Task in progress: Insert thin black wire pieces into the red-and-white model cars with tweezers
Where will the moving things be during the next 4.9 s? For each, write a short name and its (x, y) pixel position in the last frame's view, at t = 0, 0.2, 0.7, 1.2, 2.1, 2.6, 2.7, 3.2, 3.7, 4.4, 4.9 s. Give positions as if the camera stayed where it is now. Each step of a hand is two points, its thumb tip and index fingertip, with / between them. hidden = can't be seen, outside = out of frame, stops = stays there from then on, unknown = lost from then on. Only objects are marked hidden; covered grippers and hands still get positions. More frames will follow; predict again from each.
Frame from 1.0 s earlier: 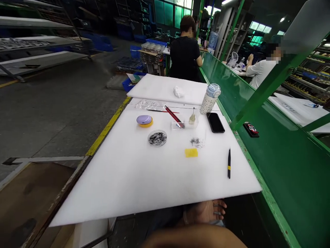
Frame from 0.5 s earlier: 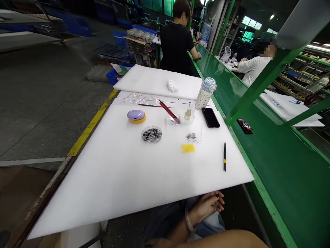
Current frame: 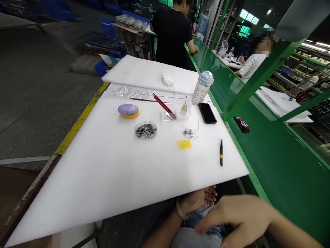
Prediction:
red-and-white model car on black base: (242, 124) (242, 124) (245, 128) (239, 128) (185, 167) (185, 164) (184, 164) (185, 162) (183, 157) (178, 168) (179, 170)
black tweezers with yellow band: (221, 152) (221, 152) (221, 152) (221, 152) (221, 152) (221, 155) (224, 155) (252, 139) (197, 106) (219, 162) (219, 166)
thin glue needle with black head: (186, 101) (186, 101) (186, 101) (186, 101) (186, 101) (186, 101) (186, 101) (186, 101) (185, 101) (201, 162) (202, 164)
left hand: (211, 185)/(215, 191) (216, 191)/(218, 193) (195, 208)/(200, 205) (180, 176)/(178, 162) (174, 181)/(183, 181) (173, 184)/(181, 187) (173, 183)/(184, 185) (177, 180)/(189, 179) (191, 188)/(187, 182) (182, 198)/(186, 198) (184, 198)/(185, 199)
right hand: outside/(193, 242) (241, 140)/(237, 135) (246, 132)/(249, 132) (245, 134)/(248, 134) (212, 154)/(215, 155) (220, 147)/(216, 143) (222, 145)/(218, 143) (235, 132)/(238, 132) (187, 100)/(188, 104) (204, 151)/(211, 159) (201, 156)/(208, 164)

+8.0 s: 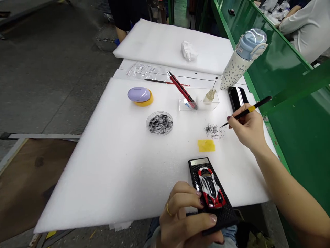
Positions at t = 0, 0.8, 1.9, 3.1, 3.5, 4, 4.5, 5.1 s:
black tweezers with yellow band: (246, 112) (250, 125) (238, 140) (249, 180) (247, 180) stops
left hand: (222, 240)/(211, 222) (222, 232)/(211, 221) (223, 237)/(212, 220) (226, 235)/(213, 218) (226, 236)/(211, 219) (226, 235)/(211, 218) stops
right hand: (227, 120)/(234, 118) (234, 128)/(240, 128) (218, 144)/(224, 141) (239, 179)/(243, 184) (236, 180)/(240, 185) (234, 180)/(239, 185) stops

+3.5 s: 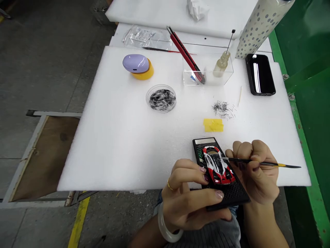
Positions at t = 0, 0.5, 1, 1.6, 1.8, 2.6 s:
red-and-white model car on black base: (219, 170) (219, 170) (219, 170) (219, 170) (219, 170) (240, 167)
black tweezers with yellow band: (263, 163) (260, 163) (260, 162) (260, 163) (259, 162) (312, 208)
left hand: (232, 219)/(215, 199) (232, 218)/(215, 198) (232, 218)/(214, 199) (231, 216)/(215, 198) (232, 216)/(214, 198) (266, 196)/(252, 205)
right hand: (250, 162)/(253, 168) (246, 162)/(251, 168) (245, 162)/(250, 168) (246, 161)/(252, 167) (246, 162)/(251, 167) (260, 188)/(277, 182)

